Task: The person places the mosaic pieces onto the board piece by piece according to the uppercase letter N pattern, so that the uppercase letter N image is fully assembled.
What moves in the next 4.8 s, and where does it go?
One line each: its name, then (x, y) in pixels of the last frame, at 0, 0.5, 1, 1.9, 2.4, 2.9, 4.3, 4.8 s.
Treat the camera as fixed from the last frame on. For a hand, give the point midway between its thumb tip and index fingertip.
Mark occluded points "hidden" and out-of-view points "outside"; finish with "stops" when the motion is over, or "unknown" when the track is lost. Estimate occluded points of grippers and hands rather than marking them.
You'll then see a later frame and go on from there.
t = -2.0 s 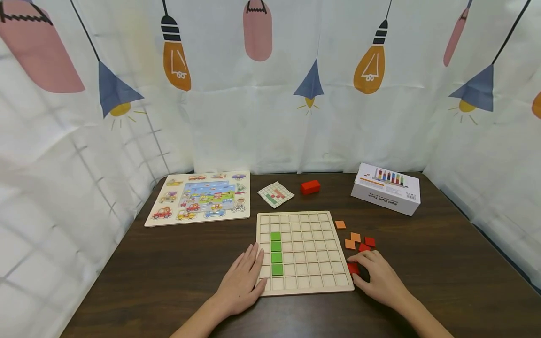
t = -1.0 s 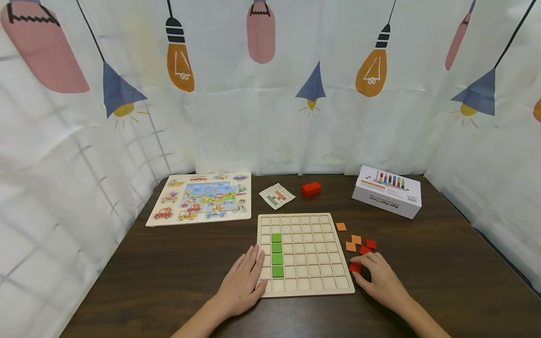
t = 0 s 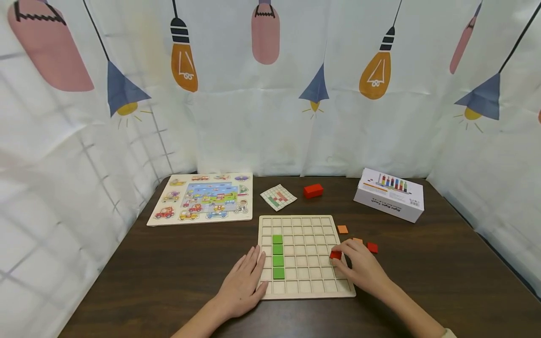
red square tile: (336, 254) (316, 247) (298, 247) (289, 249) stops
right hand: (326, 261) (305, 253) (287, 252) (278, 254) (279, 254) (282, 254) (344, 252) (358, 258)

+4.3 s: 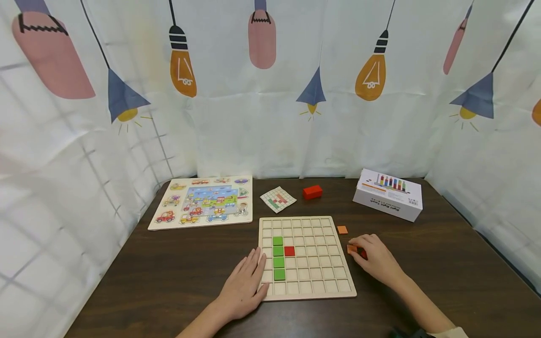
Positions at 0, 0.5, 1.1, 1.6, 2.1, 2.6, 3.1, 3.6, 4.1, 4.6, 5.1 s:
red square tile: (364, 254) (366, 254) (366, 254) (364, 252) (350, 250) (332, 252) (314, 256) (302, 261) stops
right hand: (344, 252) (358, 258) (359, 258) (357, 257) (343, 256) (322, 257) (305, 263) (294, 267) stops

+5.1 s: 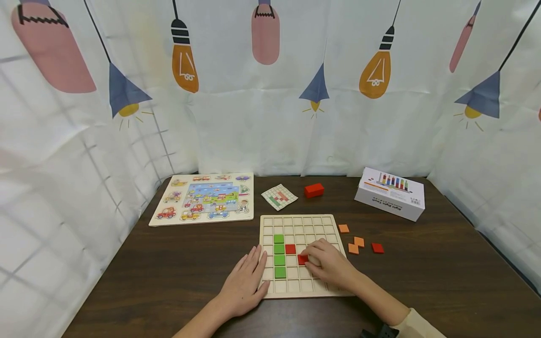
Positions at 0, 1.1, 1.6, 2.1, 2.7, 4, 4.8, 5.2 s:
red square tile: (377, 248) (377, 248) (377, 248) (377, 247) (377, 247) (357, 248) (328, 257) (316, 262)
right hand: (296, 264) (335, 251) (361, 247) (369, 249) (370, 250) (348, 253) (320, 262) (309, 268)

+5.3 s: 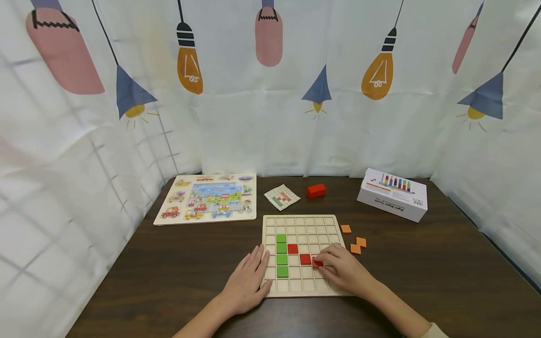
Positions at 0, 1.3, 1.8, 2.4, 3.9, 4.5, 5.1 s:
orange square tile: (356, 249) (356, 249) (356, 249) hidden (356, 250) (355, 250) (343, 249)
right hand: (311, 269) (312, 279) (312, 278) (327, 267) (346, 255) (346, 255) (334, 255)

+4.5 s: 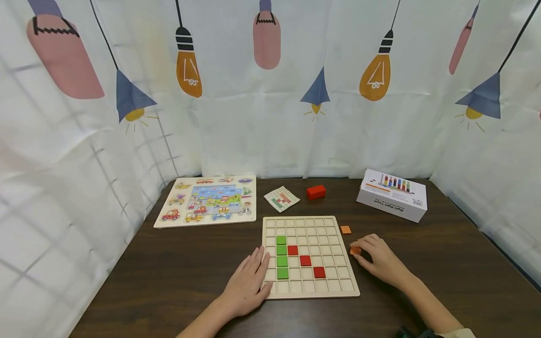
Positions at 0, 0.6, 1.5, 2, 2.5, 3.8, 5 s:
orange square tile: (355, 251) (343, 250) (320, 260) stops
right hand: (346, 256) (334, 256) (311, 266) (308, 267) (308, 267) (313, 262) (353, 244)

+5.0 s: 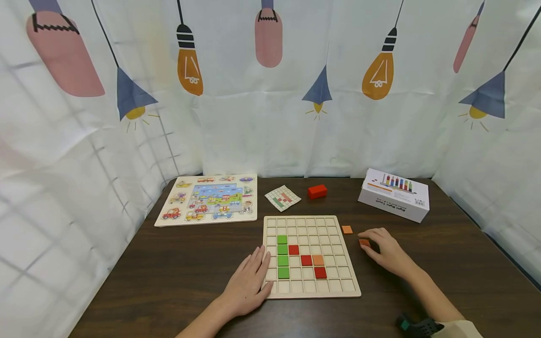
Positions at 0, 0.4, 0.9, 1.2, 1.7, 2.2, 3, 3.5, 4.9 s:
orange square tile: (364, 243) (364, 243) (364, 243) (364, 242) (360, 243) (349, 242) (323, 243) (316, 247) (316, 248)
right hand: (354, 244) (356, 245) (357, 246) (357, 246) (351, 247) (339, 247) (314, 251) (305, 253) (305, 254)

